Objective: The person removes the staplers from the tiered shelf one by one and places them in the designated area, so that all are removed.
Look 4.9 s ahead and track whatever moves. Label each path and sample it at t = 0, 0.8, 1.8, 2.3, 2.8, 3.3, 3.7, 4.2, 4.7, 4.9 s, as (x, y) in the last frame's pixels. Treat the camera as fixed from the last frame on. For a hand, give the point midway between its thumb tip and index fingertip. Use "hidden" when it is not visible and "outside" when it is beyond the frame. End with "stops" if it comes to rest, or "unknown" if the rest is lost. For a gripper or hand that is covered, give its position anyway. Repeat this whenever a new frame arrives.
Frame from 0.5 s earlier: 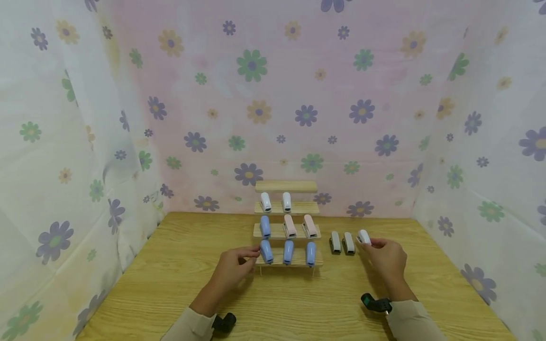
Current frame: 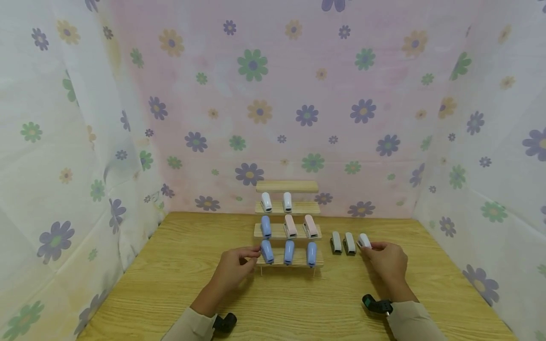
right hand: (372, 249) (370, 252) (371, 248) (371, 246) (372, 240) (365, 232) (351, 221) (335, 211) (323, 207) (318, 206)

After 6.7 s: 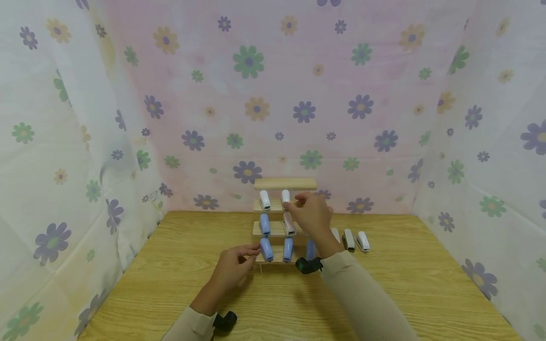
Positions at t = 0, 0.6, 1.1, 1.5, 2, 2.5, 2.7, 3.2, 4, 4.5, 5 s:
white mini stapler: (286, 199) (286, 198) (294, 199) (305, 200) (329, 203) (347, 211) (354, 215) (368, 225) (377, 237) (377, 240) (376, 241)
right hand: (294, 201) (292, 203) (301, 203) (313, 205) (338, 208) (356, 215) (364, 219) (378, 228) (387, 241) (386, 245) (385, 249)

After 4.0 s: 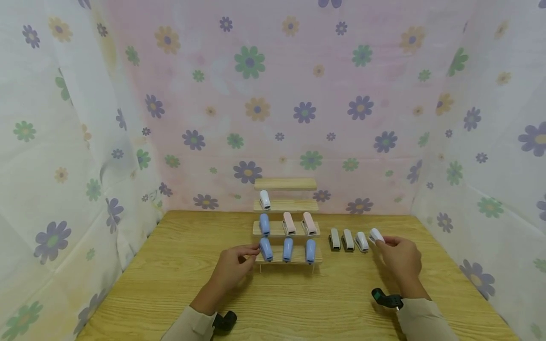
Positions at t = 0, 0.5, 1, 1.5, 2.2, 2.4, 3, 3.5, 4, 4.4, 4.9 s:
right hand: (386, 241) (385, 245) (383, 249) (384, 249) (386, 245) (391, 242) (393, 236) (387, 230) (379, 219) (368, 213) (357, 206)

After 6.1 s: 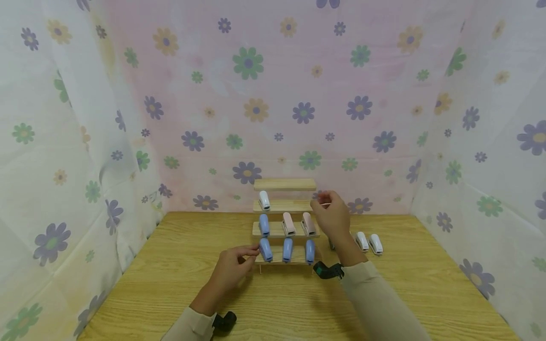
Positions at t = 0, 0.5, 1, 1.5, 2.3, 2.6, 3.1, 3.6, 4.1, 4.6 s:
white mini stapler: (264, 201) (264, 201) (264, 201) (264, 199) (265, 199) (264, 200) (274, 199) (294, 200) (314, 206) (339, 215)
right hand: (320, 199) (301, 196) (283, 197) (273, 201) (269, 205) (270, 205) (280, 203) (302, 205) (323, 211) (349, 219)

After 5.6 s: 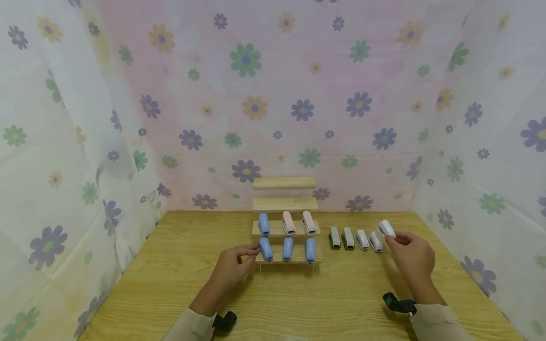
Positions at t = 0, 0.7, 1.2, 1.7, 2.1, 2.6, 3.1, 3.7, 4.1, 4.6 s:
white mini stapler: (386, 230) (393, 239) stops
right hand: (396, 235) (404, 244) (404, 246) (402, 248) (401, 248) (400, 248) (403, 232) (335, 221) (316, 218) (313, 225)

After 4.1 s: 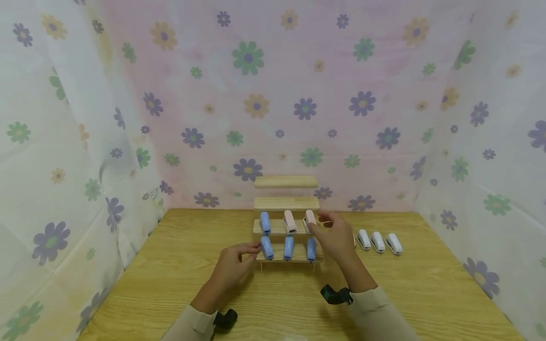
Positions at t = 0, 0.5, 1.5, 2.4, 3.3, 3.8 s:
pink mini stapler: (310, 220) (310, 220) (314, 219) (327, 216) (339, 234) (337, 246)
right hand: (317, 218) (315, 224) (321, 220) (333, 220) (348, 238) (346, 252)

